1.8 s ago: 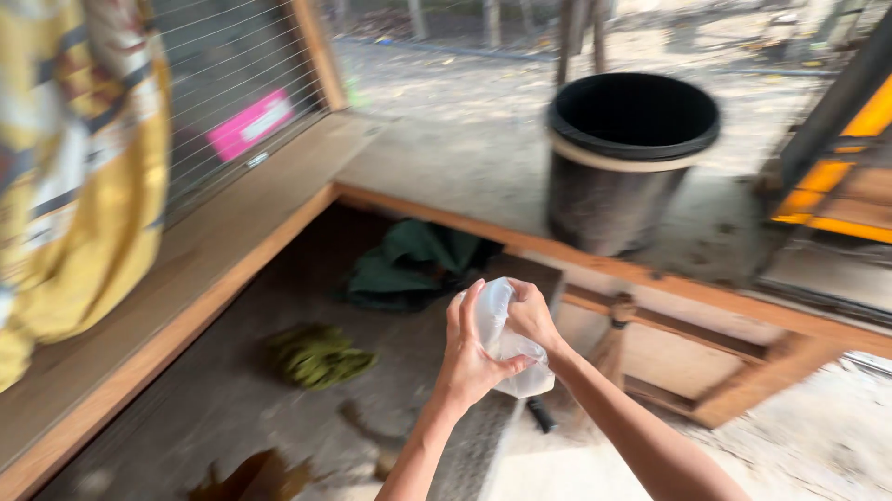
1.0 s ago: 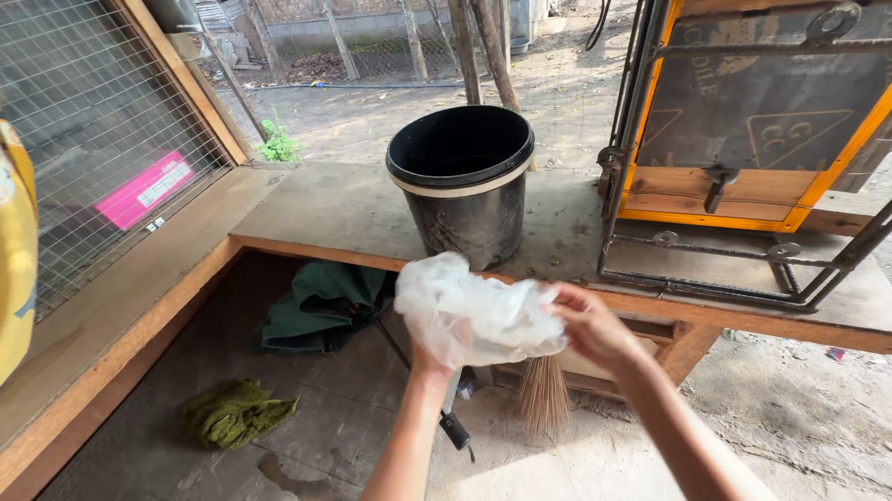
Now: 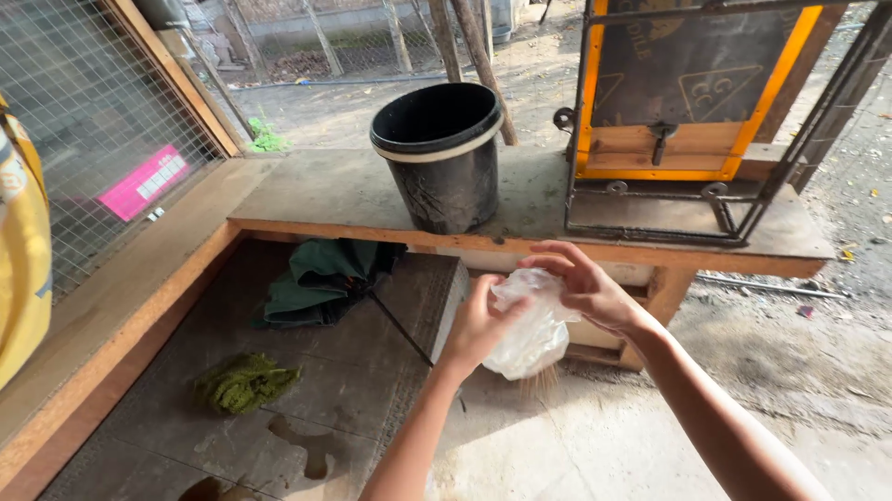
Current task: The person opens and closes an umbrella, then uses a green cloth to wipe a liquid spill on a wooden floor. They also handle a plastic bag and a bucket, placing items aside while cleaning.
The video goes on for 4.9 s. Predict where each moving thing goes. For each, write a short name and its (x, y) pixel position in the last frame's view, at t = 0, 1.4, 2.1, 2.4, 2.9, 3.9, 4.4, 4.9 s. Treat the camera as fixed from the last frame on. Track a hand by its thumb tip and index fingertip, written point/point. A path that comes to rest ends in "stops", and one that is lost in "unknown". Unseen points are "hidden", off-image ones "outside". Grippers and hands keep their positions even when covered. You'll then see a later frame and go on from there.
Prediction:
clear plastic bag: (527, 327) (654, 348) (646, 295) (640, 300) (638, 305) (654, 316) (646, 304) (659, 296)
left hand: (497, 306)/(488, 292) (708, 265)/(702, 259) (732, 186)/(720, 179) (730, 173)/(717, 170) (721, 183)/(717, 174) (706, 225)/(716, 206) (696, 236)/(721, 203) (670, 272)/(668, 267)
right hand: (568, 308)/(536, 250) (742, 259)/(737, 243) (795, 191)/(785, 171) (764, 194)/(758, 172) (754, 210)/(748, 192) (741, 230)/(742, 206) (726, 242)/(725, 214) (818, 302)/(783, 287)

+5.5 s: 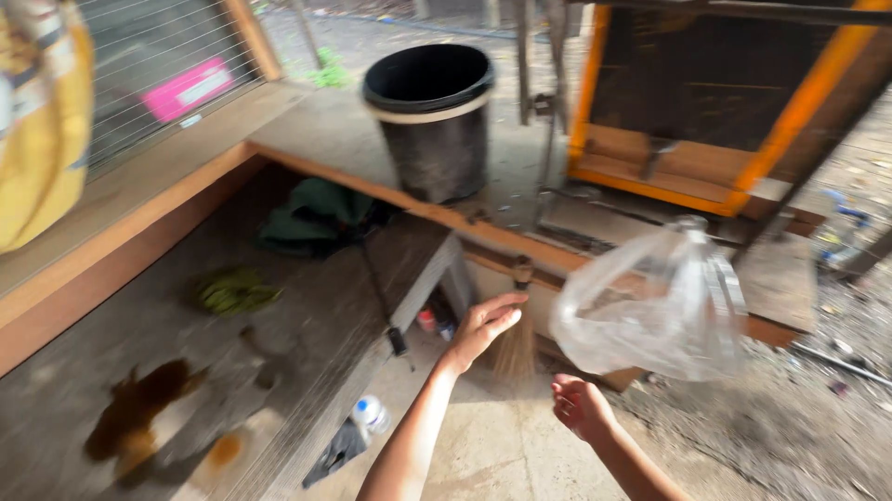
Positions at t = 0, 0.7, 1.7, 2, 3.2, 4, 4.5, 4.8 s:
green folding umbrella: (323, 218) (322, 210) (275, 84) (280, 94) (475, 128) stops
olive green cloth: (234, 291) (234, 291) (234, 291) (234, 291) (202, 302) (132, 315) (139, 338) (144, 331)
left hand: (516, 321)/(523, 304) (283, 371)/(293, 364) (283, 266)/(291, 264) (241, 279)/(249, 277) (157, 306)/(165, 299) (69, 330)/(77, 311) (104, 361)/(113, 352) (116, 350)/(116, 336)
right hand: (562, 386)/(560, 377) (369, 336)/(390, 318) (349, 213)/(356, 211) (325, 206)/(336, 194) (181, 259)/(184, 262) (140, 280)/(143, 276) (183, 312)/(168, 311) (167, 319)/(160, 308)

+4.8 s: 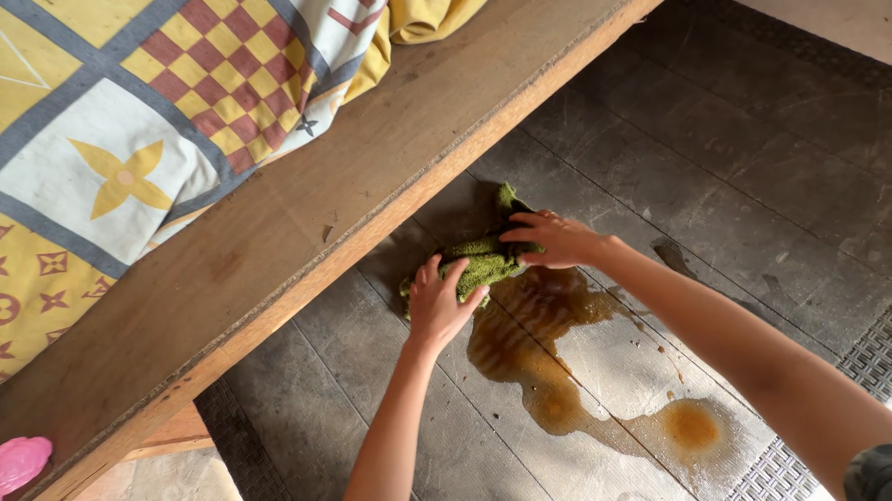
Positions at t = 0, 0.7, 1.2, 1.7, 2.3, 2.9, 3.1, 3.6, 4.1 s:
olive green cloth: (477, 262) (531, 317) outside outside outside outside outside outside outside
left hand: (464, 291)/(459, 268) (481, 359)/(504, 331) outside outside outside outside outside outside outside
right hand: (523, 254)/(504, 234) (568, 295)/(539, 303) outside outside outside outside outside outside outside

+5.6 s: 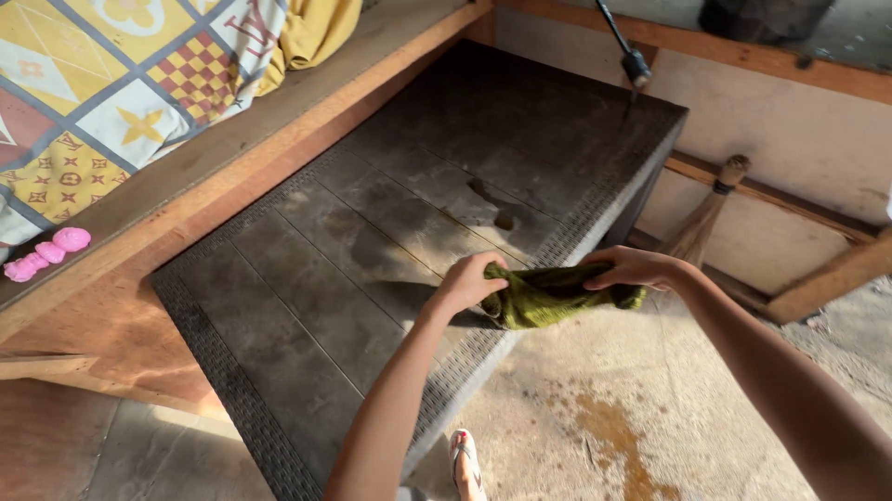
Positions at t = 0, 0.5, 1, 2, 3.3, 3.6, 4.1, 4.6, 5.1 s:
olive green cloth: (557, 295) (360, 252) (350, 277) (346, 335) (242, 358) (202, 331) (204, 331) (191, 332) (191, 332)
left hand: (505, 286)/(503, 271) (298, 253)/(303, 219) (307, 294)/(296, 285) (297, 328)/(298, 317) (165, 319)/(168, 320) (152, 323)/(164, 322) (137, 329)/(151, 322) (160, 347)/(159, 338) (4, 400)/(25, 401)
right hand: (588, 287)/(574, 271) (396, 245)/(401, 229) (365, 291)/(356, 273) (357, 286)/(367, 271) (236, 368)/(234, 338) (184, 308)/(190, 298) (196, 346)/(184, 328) (90, 344)/(84, 331) outside

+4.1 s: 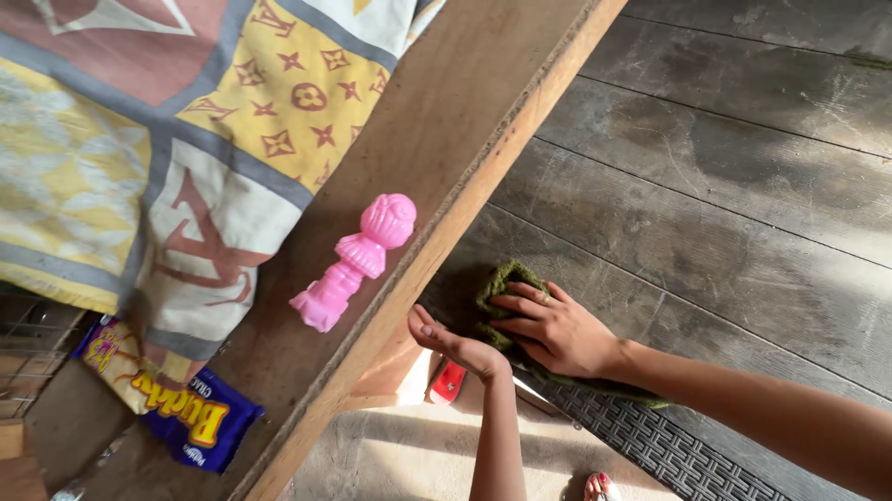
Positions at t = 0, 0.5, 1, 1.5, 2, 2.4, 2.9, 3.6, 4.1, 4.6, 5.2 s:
olive green cloth: (523, 317) (500, 321) stops
purple and yellow snack wrapper: (167, 397) (167, 397) (181, 385) (258, 379) outside hidden hidden hidden hidden hidden hidden
left hand: (419, 327)/(406, 309) (453, 348)/(437, 332) outside outside/(14, 474) outside outside unknown
right hand: (516, 341)/(486, 317) (444, 385)/(432, 366) (252, 421)/(248, 382) (281, 331)/(273, 317) outside unknown

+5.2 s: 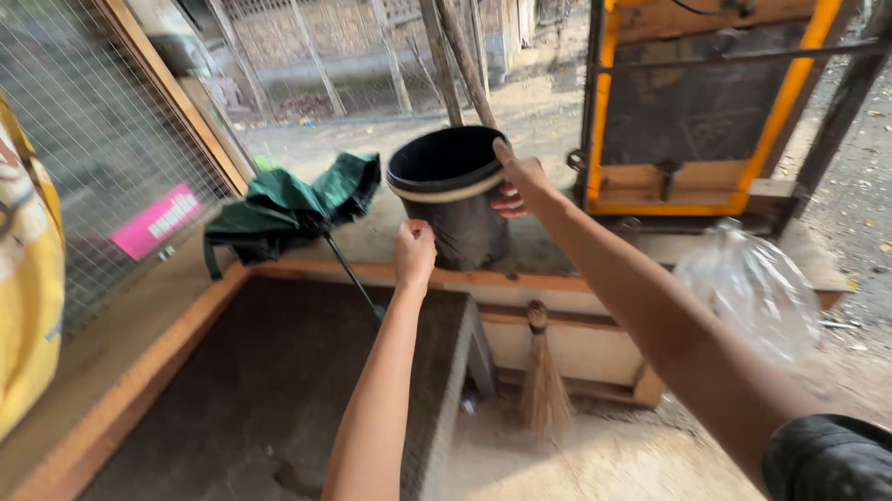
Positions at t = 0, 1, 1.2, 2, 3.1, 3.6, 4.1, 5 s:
black bucket with pale rim band: (453, 195) (482, 275) (528, 398) (528, 495) outside outside outside hidden
left hand: (428, 228)/(429, 226) (430, 294)/(433, 306) (475, 385)/(471, 393) outside/(486, 500) outside outside outside outside
right hand: (496, 150)/(509, 178) (548, 272)/(563, 236) (584, 373)/(577, 354) outside/(565, 486) outside outside outside outside

